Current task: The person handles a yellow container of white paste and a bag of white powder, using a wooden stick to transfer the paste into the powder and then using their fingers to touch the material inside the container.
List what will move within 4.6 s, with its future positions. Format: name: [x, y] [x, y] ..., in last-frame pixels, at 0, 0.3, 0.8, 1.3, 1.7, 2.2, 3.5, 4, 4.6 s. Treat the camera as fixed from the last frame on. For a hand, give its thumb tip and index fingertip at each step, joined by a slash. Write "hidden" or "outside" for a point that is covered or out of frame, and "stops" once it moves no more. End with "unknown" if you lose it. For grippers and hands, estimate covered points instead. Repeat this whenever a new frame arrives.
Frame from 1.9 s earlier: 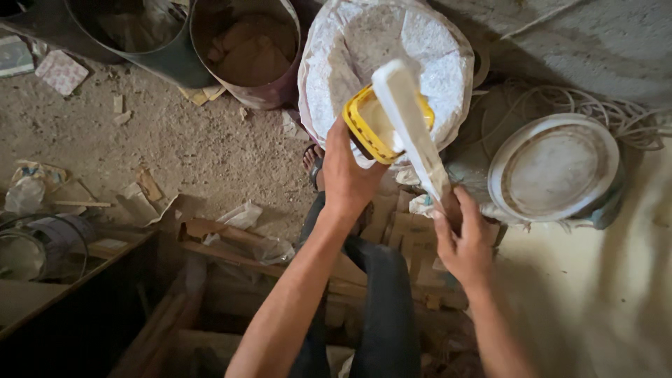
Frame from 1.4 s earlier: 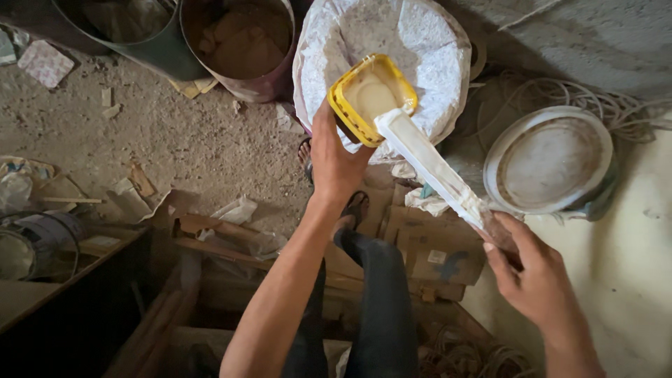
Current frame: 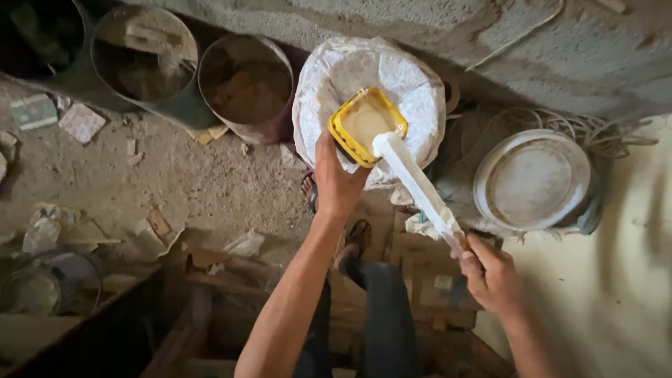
yellow square plastic container: [368, 127] [355, 125] [302, 146] [294, 162] [306, 170] [299, 175] [324, 165] [367, 149] [358, 132]
paste-coated wooden stick: [423, 196] [431, 200] [393, 130] [405, 142] [416, 153] [406, 172] [431, 154] [399, 157] [398, 175]
left hand: [374, 157]/[335, 120] [365, 154]/[324, 121] [319, 166]/[280, 146] [310, 176]/[275, 159] [319, 192]/[284, 171] [316, 200]/[278, 176] [336, 186]/[306, 161] [376, 177]/[345, 138] [367, 159]/[331, 125]
right hand: [464, 249]/[457, 244] [479, 252]/[472, 235] [415, 141]/[414, 135] [372, 135]/[373, 134] [434, 176]/[439, 166] [409, 216]/[408, 209] [430, 207]/[442, 189] [407, 205]/[418, 188] [434, 230]/[432, 207]

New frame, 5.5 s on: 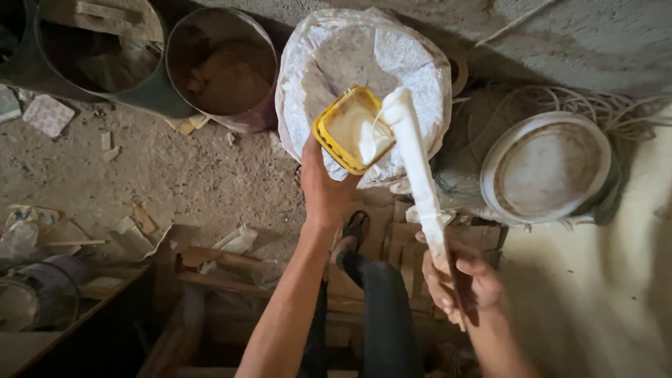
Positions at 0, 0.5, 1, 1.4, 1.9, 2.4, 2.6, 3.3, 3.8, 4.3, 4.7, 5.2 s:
yellow square plastic container: [355, 130] [361, 138] [365, 136] [370, 114] [371, 116] [382, 132] [364, 118] [358, 110] [377, 123] [372, 115] [361, 119] [358, 122]
paste-coated wooden stick: [425, 200] [430, 164] [396, 154] [419, 187] [458, 205] [410, 156] [407, 173] [438, 205] [438, 172] [418, 178] [432, 193] [450, 201]
left hand: [362, 165]/[320, 124] [365, 170]/[327, 127] [373, 167]/[333, 119] [376, 149]/[335, 103] [375, 152]/[339, 108] [393, 165]/[353, 113] [377, 154]/[332, 105] [369, 147]/[324, 103] [380, 157]/[342, 111] [378, 152]/[335, 106] [370, 154]/[324, 112] [367, 157]/[320, 115]
right hand: [466, 263]/[423, 241] [428, 230]/[431, 214] [413, 219]/[425, 197] [448, 245]/[457, 221] [466, 274]/[468, 237] [420, 220]/[440, 194] [431, 234]/[449, 207] [476, 269]/[492, 241] [458, 237]/[435, 222] [444, 236]/[447, 212] [487, 261]/[487, 228] [512, 265]/[507, 228]

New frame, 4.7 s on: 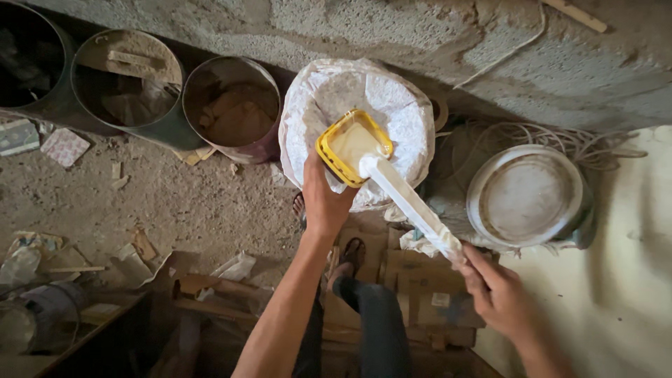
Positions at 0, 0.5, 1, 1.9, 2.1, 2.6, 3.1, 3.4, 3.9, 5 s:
yellow square plastic container: [354, 148] [352, 150] [343, 150] [299, 173] [308, 176] [306, 190] [302, 188] [309, 186] [323, 186] [348, 165]
paste-coated wooden stick: [418, 213] [434, 219] [445, 214] [387, 166] [378, 159] [403, 197] [385, 199] [392, 178] [412, 181] [384, 192]
left hand: [362, 178]/[323, 142] [359, 180]/[319, 144] [350, 180]/[311, 145] [316, 188]/[281, 167] [324, 197]/[287, 173] [325, 211]/[286, 187] [319, 206]/[284, 182] [328, 209]/[288, 180] [333, 209]/[301, 178] [361, 191]/[324, 159]
right hand: [468, 273]/[467, 244] [489, 275]/[484, 242] [513, 257]/[499, 221] [361, 157]/[361, 155] [399, 167]/[401, 168] [404, 242]/[415, 231] [386, 223]/[375, 220] [408, 213]/[418, 202] [408, 222]/[405, 217] [410, 242]/[414, 218]

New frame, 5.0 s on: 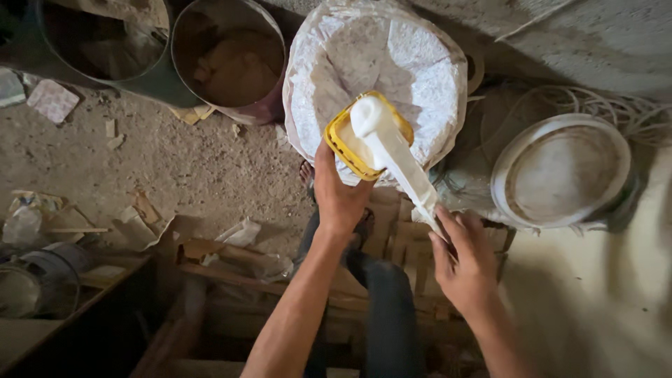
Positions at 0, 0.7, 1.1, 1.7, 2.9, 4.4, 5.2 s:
yellow square plastic container: [365, 136] [366, 133] [367, 129] [374, 126] [381, 139] [382, 122] [375, 116]
paste-coated wooden stick: [407, 173] [458, 201] [477, 197] [454, 195] [418, 139] [467, 181] [429, 166]
left hand: [378, 168]/[336, 129] [376, 166]/[332, 128] [377, 162]/[332, 122] [380, 164]/[338, 117] [388, 174]/[348, 129] [385, 160]/[343, 114] [384, 152]/[339, 109]
right hand: [434, 234]/[442, 207] [517, 275]/[506, 229] [526, 266]/[521, 221] [491, 252]/[438, 243] [412, 205]/[443, 187] [478, 237]/[451, 221] [464, 225]/[468, 195]

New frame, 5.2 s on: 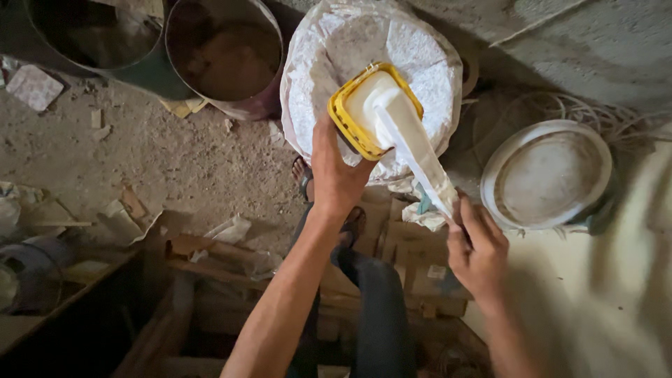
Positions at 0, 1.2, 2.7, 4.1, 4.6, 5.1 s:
yellow square plastic container: [375, 111] [367, 110] [380, 110] [353, 127] [367, 145] [389, 170]
paste-coated wooden stick: [425, 163] [442, 181] [443, 185] [500, 208] [441, 85] [461, 126]
left hand: [382, 148]/[339, 102] [376, 148]/[334, 104] [383, 150]/[341, 104] [366, 159]/[326, 122] [371, 178]/[335, 136] [395, 212]/[349, 164]
right hand: [457, 221]/[462, 191] [464, 266]/[458, 230] [468, 238]/[480, 220] [531, 265]/[542, 225] [447, 130]/[474, 108] [460, 232]/[489, 196]

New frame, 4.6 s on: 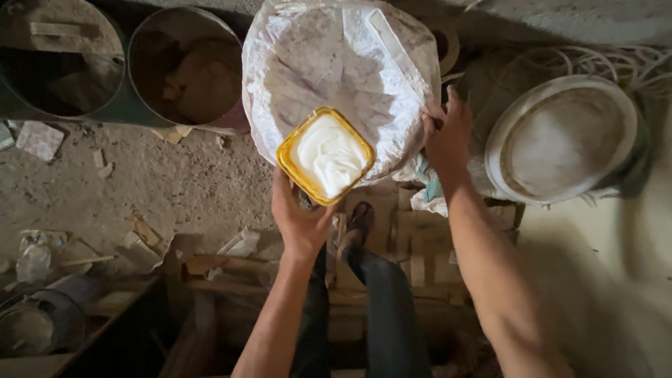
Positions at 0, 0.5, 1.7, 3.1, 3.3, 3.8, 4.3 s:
yellow square plastic container: [326, 156] [332, 189] [346, 285] [333, 295] [339, 298] [329, 313] [332, 320]
paste-coated wooden stick: [407, 71] [417, 119] stops
left hand: [337, 190]/[287, 154] [351, 230]/[286, 190] [373, 313]/[257, 298] [370, 324]/[243, 317] [372, 328]/[249, 321] [364, 336]/[232, 333] [371, 349]/[234, 335]
right hand: [427, 118]/[451, 89] [421, 245]/[437, 206] outside outside outside outside outside

